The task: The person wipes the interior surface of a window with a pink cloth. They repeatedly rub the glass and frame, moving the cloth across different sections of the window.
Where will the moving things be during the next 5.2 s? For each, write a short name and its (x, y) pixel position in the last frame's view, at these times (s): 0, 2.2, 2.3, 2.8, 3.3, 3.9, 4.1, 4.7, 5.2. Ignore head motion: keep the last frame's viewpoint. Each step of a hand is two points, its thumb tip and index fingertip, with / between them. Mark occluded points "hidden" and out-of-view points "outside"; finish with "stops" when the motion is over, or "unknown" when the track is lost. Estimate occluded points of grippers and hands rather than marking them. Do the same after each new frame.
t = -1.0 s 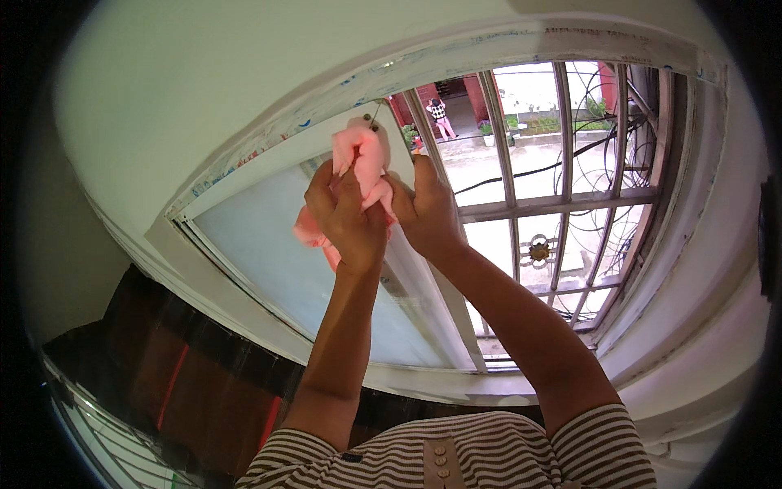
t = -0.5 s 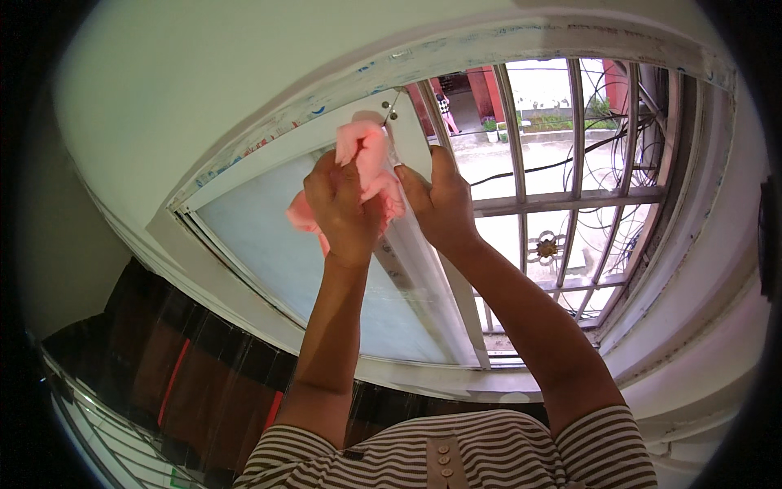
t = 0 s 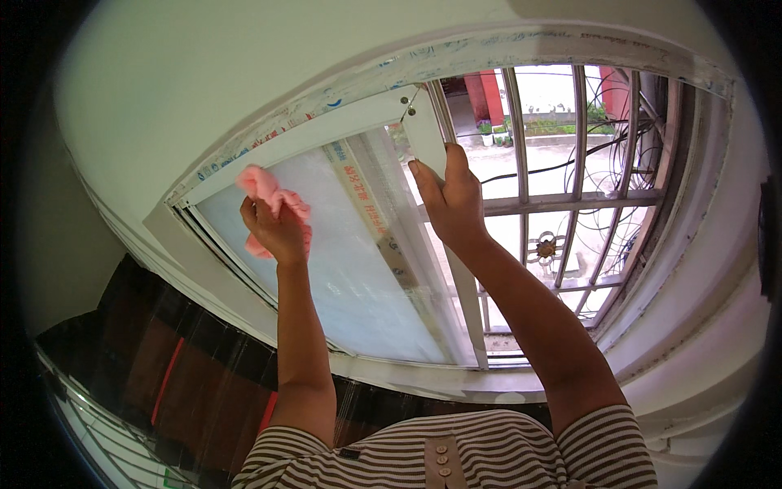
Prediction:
pink cloth: (276, 205) (291, 277) (337, 302) (432, 340) (424, 304) (401, 240) (399, 228) (397, 219) (392, 246)
left hand: (274, 198)/(272, 195) (277, 259)/(282, 261) (325, 285)/(328, 285) (413, 316)/(416, 312) (394, 275)/(412, 270) (396, 229)/(391, 222) (402, 230)/(394, 228) (404, 228)/(400, 215) (388, 253)/(383, 235)

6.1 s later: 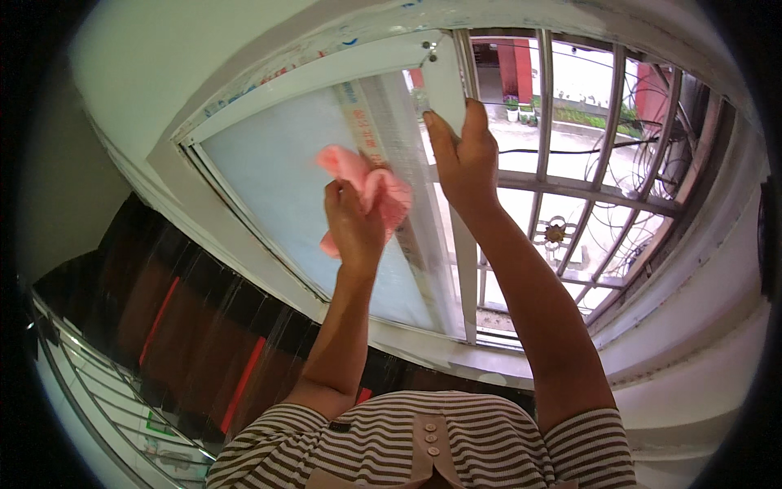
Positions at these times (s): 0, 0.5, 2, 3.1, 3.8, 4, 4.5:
pink cloth: (369, 193) (407, 164) (419, 295) (519, 249) (509, 138) (479, 113) (412, 120)
left hand: (365, 197)/(358, 190) (415, 183)/(407, 149) (412, 282)/(415, 268) (375, 182)/(380, 154) (364, 95)/(349, 52) (363, 97)/(348, 53) (360, 100)/(345, 53)
right hand: (428, 118)/(450, 111) (428, 122)/(447, 111) (428, 119)/(445, 110) (528, 237)/(534, 212) (513, 126)/(522, 100) (475, 107)/(480, 78) (428, 103)/(417, 86)

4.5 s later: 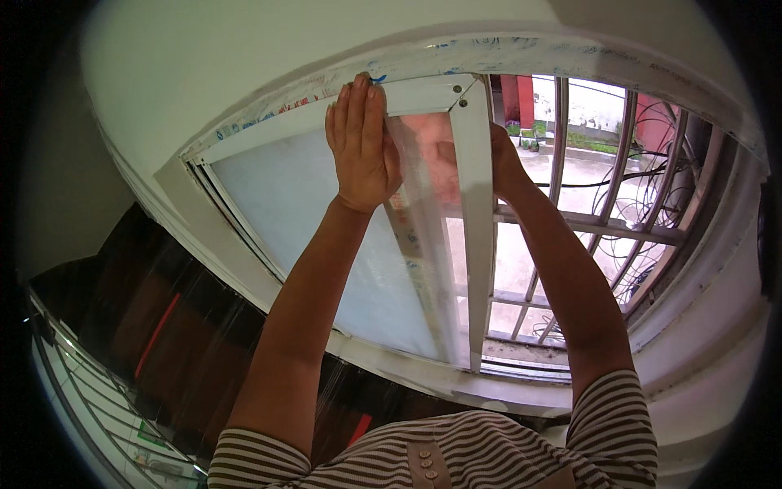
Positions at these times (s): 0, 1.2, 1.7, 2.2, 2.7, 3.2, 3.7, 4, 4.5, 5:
pink cloth: (434, 156) (442, 228) (452, 261) (457, 304) (493, 278) (450, 250) (454, 282) (462, 302) (523, 331) (496, 271)
left hand: (384, 135)/(372, 86) (407, 136)/(375, 84) (398, 130)/(378, 81) (386, 127)/(371, 79) stops
right hand: (451, 139)/(439, 122) (440, 236)/(429, 216) (445, 266)/(440, 255) (446, 306)/(447, 307) (474, 268)/(470, 256) (445, 254)/(441, 227) (448, 290)/(445, 284) (454, 308)/(455, 303) (503, 316)/(508, 307) (488, 258)/(499, 231)

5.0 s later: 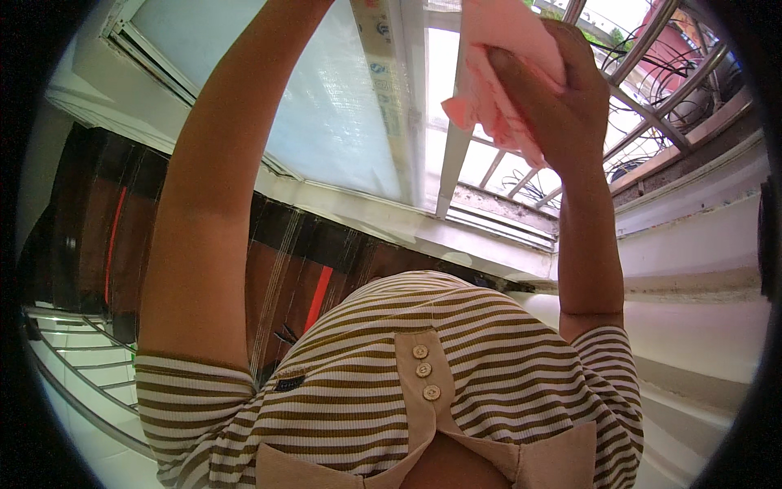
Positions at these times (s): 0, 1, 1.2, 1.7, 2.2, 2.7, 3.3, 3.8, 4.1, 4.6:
pink cloth: (503, 76) (439, 77) (442, 86) (405, 90) (372, 69) outside (229, 12) (185, 36) (170, 51) (213, 61)
right hand: (495, 55)/(511, 28) (388, 56)/(378, 20) (388, 69)/(373, 43) (377, 67)/(374, 41) (371, 49)/(376, 4) (453, 12)/outside (457, 18)/(480, 16) (461, 22)/(491, 21) (463, 24)/(493, 19) (433, 16)/(464, 10)

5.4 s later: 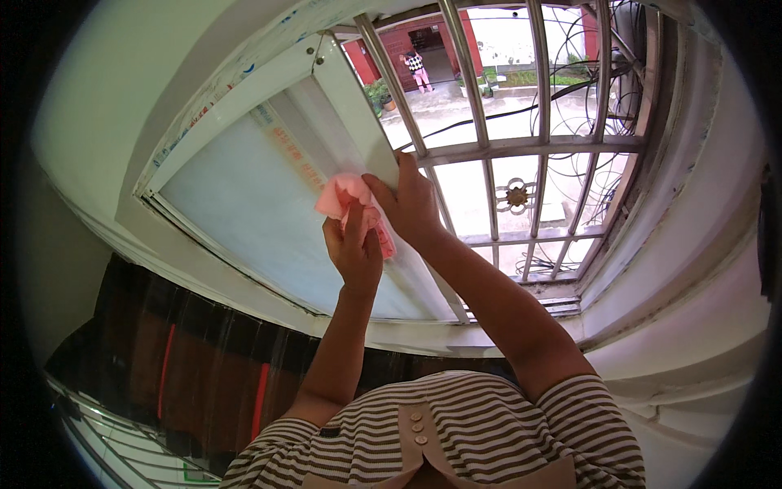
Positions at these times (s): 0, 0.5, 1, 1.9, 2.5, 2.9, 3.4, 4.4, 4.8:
pink cloth: (354, 210) (267, 222) (306, 245) (326, 237) (281, 263) (373, 278) (371, 249) (371, 285) (430, 297)
left hand: (366, 225)/(357, 200) (274, 223)/(264, 214) (308, 234)/(306, 232) (334, 245)/(329, 227) (275, 252)/(265, 246) (378, 269)/(355, 262) (385, 249)/(363, 231) (366, 274)/(355, 268) (414, 280)/(407, 278)
right hand: (366, 179)/(391, 157) (370, 175)/(397, 152) (369, 176)/(396, 154) (371, 177)/(397, 156) (369, 174)/(396, 154) (371, 172)/(399, 151) (376, 171)/(401, 152) (380, 169)/(411, 145) (381, 167)/(410, 145)

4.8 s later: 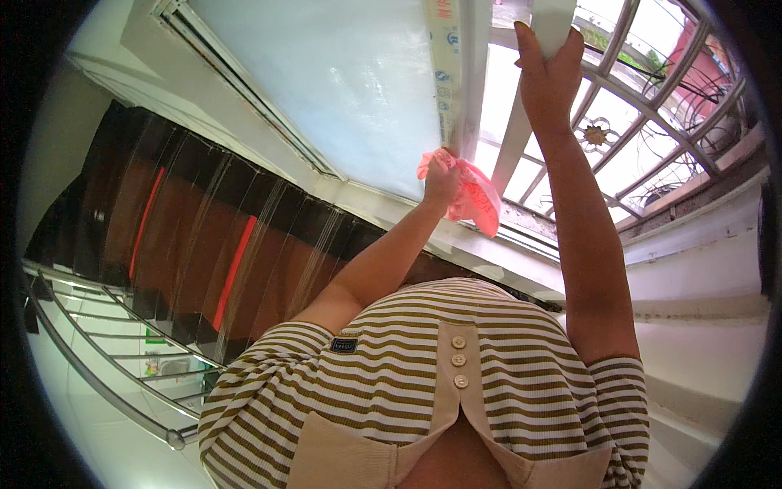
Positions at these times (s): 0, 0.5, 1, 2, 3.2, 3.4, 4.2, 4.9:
pink cloth: (464, 189) (350, 150) (367, 156) (398, 53) (454, 111) (454, 140) outside (458, 130)
left hand: (455, 165)/(446, 161) (343, 125)/(339, 129) (357, 141)/(348, 138) (399, 34)/(376, 12) (471, 134)/(472, 103) (460, 158)/(470, 136) outside (463, 134)/(468, 114)
right hand: (511, 30)/(545, 28) (508, 33)/(537, 33) (494, 29)/(520, 29) stops

